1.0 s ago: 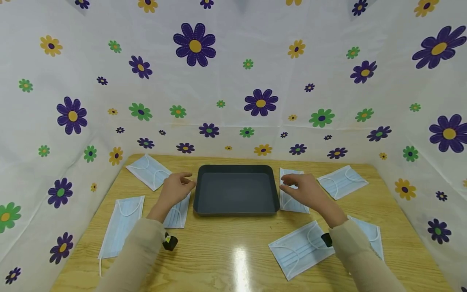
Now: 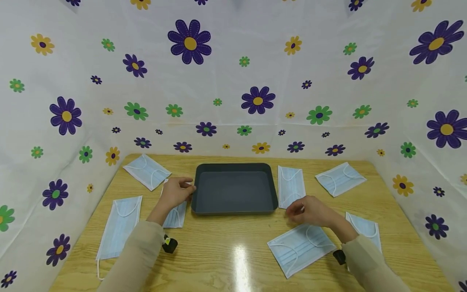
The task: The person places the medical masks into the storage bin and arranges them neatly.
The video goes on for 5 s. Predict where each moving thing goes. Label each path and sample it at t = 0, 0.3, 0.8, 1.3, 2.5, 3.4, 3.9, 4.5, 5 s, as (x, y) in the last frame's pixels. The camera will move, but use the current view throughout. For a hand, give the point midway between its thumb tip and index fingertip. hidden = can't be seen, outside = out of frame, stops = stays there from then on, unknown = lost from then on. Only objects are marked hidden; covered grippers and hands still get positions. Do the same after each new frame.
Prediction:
light blue medical mask: (301, 248) (301, 248) (300, 248) (300, 249) (298, 241) (295, 230) (290, 222) (278, 209) (269, 199)
right hand: (287, 216) (289, 223) (289, 228) (290, 229) (290, 222) (290, 213) (284, 204) (274, 193) (265, 183)

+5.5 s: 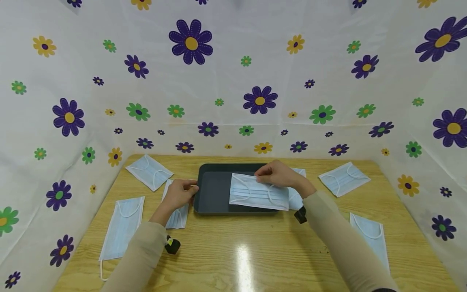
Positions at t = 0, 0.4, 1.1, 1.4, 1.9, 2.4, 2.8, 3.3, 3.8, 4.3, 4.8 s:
light blue medical mask: (259, 192) (252, 189) (241, 187) (239, 189) stops
right hand: (256, 178) (249, 175) (238, 174) (236, 176) (235, 177) (235, 176) (234, 174) (240, 169) (261, 168) (276, 170) (283, 174)

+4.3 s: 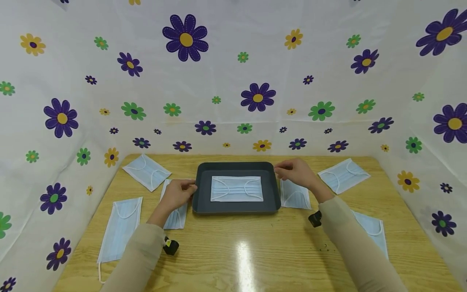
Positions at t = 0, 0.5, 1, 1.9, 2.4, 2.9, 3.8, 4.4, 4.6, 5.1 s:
light blue medical mask: (294, 193) (294, 193) (294, 193) (294, 187) (294, 187) (294, 187) (297, 187) (298, 185) (300, 181) (302, 178)
right hand: (275, 168) (283, 172) (292, 176) (303, 179) (305, 181) (305, 184) (310, 174) (310, 173) (311, 171) (312, 168)

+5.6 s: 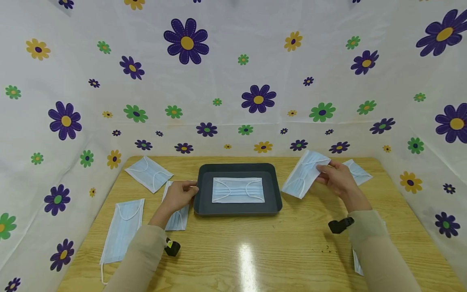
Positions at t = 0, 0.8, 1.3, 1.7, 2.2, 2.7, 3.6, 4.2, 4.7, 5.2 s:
light blue medical mask: (305, 174) (298, 165) (281, 167) (270, 172) (261, 173) (262, 178) (263, 183) (254, 180) (246, 180) (240, 182)
right hand: (315, 162) (304, 152) (292, 154) (282, 161) (273, 163) (274, 164) (279, 167) (271, 167) (265, 167) (259, 169)

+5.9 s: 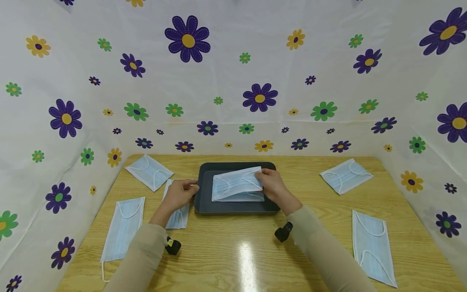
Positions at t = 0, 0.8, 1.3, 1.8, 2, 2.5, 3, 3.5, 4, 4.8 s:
right hand: (256, 171) (253, 173) (254, 173) (260, 173) (261, 174) (262, 174) (262, 174) (262, 175) (266, 172) (309, 173)

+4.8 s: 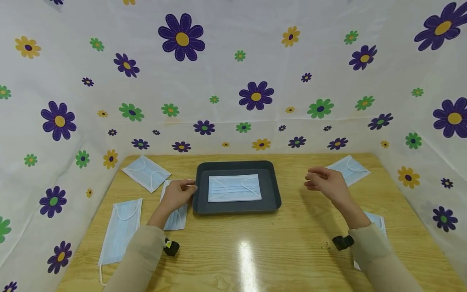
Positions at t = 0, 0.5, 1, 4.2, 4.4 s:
light blue medical mask: (378, 225) (378, 225) (378, 225) (363, 233) (359, 229)
right hand: (307, 171) (333, 182) (354, 194) (369, 218) (363, 214)

